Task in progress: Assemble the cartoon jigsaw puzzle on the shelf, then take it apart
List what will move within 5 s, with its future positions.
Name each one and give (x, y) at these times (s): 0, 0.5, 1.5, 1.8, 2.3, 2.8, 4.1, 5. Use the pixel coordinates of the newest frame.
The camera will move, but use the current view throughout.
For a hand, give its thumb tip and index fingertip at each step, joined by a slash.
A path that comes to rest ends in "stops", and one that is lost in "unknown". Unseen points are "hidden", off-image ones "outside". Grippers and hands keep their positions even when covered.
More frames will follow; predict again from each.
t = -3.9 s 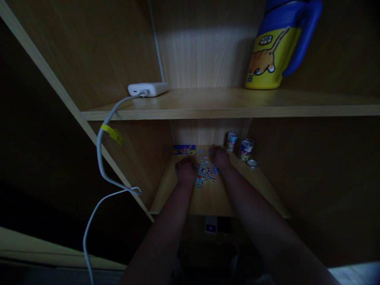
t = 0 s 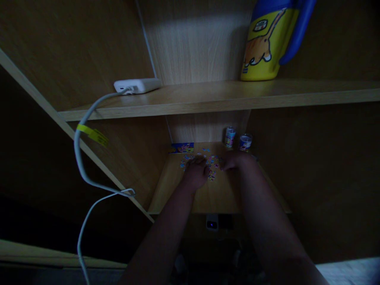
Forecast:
left hand: (209, 168)/(209, 161) (213, 171)/(217, 166) (213, 171)/(214, 170) (213, 171)/(215, 170) (213, 170)/(214, 170) (212, 170)/(214, 171) (199, 159)/(201, 161) (199, 164)/(185, 161)

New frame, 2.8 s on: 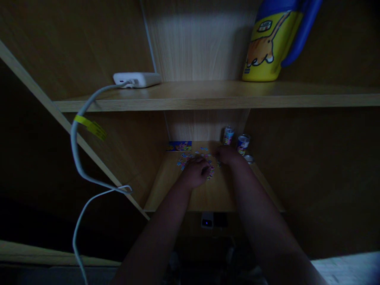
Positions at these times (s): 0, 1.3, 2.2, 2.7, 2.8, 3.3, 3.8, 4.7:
loose colorful jigsaw puzzle pieces: (204, 162) (205, 166) (203, 169) (201, 172) (201, 173) (202, 169) (201, 174) (203, 169)
left hand: (210, 169)/(211, 170) (197, 158)/(199, 159) (196, 162)/(183, 159) (195, 159)/(189, 154) (195, 159)/(189, 156) (195, 159)/(180, 159) (196, 158)/(192, 152) (197, 162)/(186, 156)
right hand: (216, 156)/(217, 156) (221, 154)/(218, 151) (196, 156)/(195, 151) (192, 164)/(186, 158) (193, 163)/(187, 158) (200, 156)/(202, 154) (192, 162)/(188, 154) (209, 155)/(206, 151)

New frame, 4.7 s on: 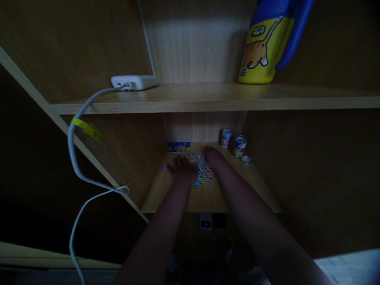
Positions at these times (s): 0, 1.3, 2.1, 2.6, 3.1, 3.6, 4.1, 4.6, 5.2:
loose colorful jigsaw puzzle pieces: (201, 170) (201, 171) (201, 171) (200, 171) (202, 172) (198, 168) (194, 165) (198, 164) (197, 162)
left hand: (196, 164)/(184, 157) (190, 160)/(191, 159) (185, 167)/(185, 163) (187, 167)/(183, 159) (197, 167)/(200, 159) (195, 169)/(193, 158) (188, 167)/(182, 158) (186, 169)/(180, 161) (204, 171)/(197, 162)
right hand: (207, 156)/(204, 152) (209, 154)/(206, 154) (211, 149)/(209, 149) (210, 154)/(213, 154) (204, 157)/(206, 155) (196, 179)/(201, 168) (192, 181)/(194, 167) (202, 170)/(207, 160) (200, 159)/(203, 151)

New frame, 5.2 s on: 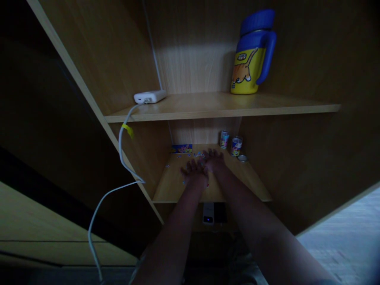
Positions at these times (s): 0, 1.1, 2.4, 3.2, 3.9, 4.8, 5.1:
loose colorful jigsaw puzzle pieces: (198, 161) (196, 172) (194, 171) (192, 171) (197, 171) stops
left hand: (205, 169)/(199, 161) (191, 160)/(191, 158) (181, 161)/(185, 159) (178, 168)/(184, 163) (184, 170)/(192, 171) (184, 165)/(188, 166) (190, 173)/(195, 176)
right hand: (201, 159)/(204, 151) (197, 161)/(195, 155) (200, 171)/(197, 164) (199, 176)/(193, 174) (209, 169)/(204, 167) (213, 177)/(207, 181) (207, 179)/(203, 180)

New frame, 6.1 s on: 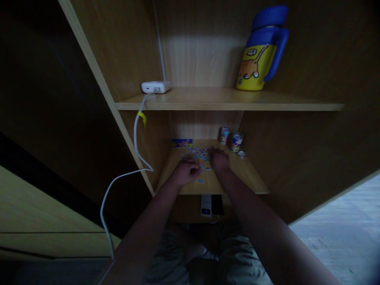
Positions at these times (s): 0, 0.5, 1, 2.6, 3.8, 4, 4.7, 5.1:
left hand: (201, 171)/(200, 174) (198, 165)/(201, 162) (197, 162)/(197, 160) unknown
right hand: (212, 156)/(209, 152) (201, 166)/(196, 161) (208, 160)/(209, 153) (203, 149)/(205, 145) (207, 154)/(205, 149) (207, 155)/(203, 150) (197, 156)/(191, 151) (197, 157)/(192, 158)

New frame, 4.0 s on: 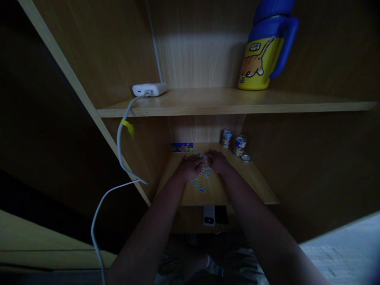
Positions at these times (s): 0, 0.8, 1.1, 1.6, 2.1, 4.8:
loose colorful jigsaw puzzle pieces: (203, 169) (197, 170) (197, 171) stops
left hand: (203, 165)/(205, 160) (189, 162)/(194, 156) (189, 163)/(196, 164) (186, 164)/(192, 165) stops
right hand: (208, 160)/(204, 155) (198, 161)/(192, 156) (198, 163)/(193, 164) (200, 163)/(194, 166) (195, 159)/(191, 154) (194, 166)/(195, 165)

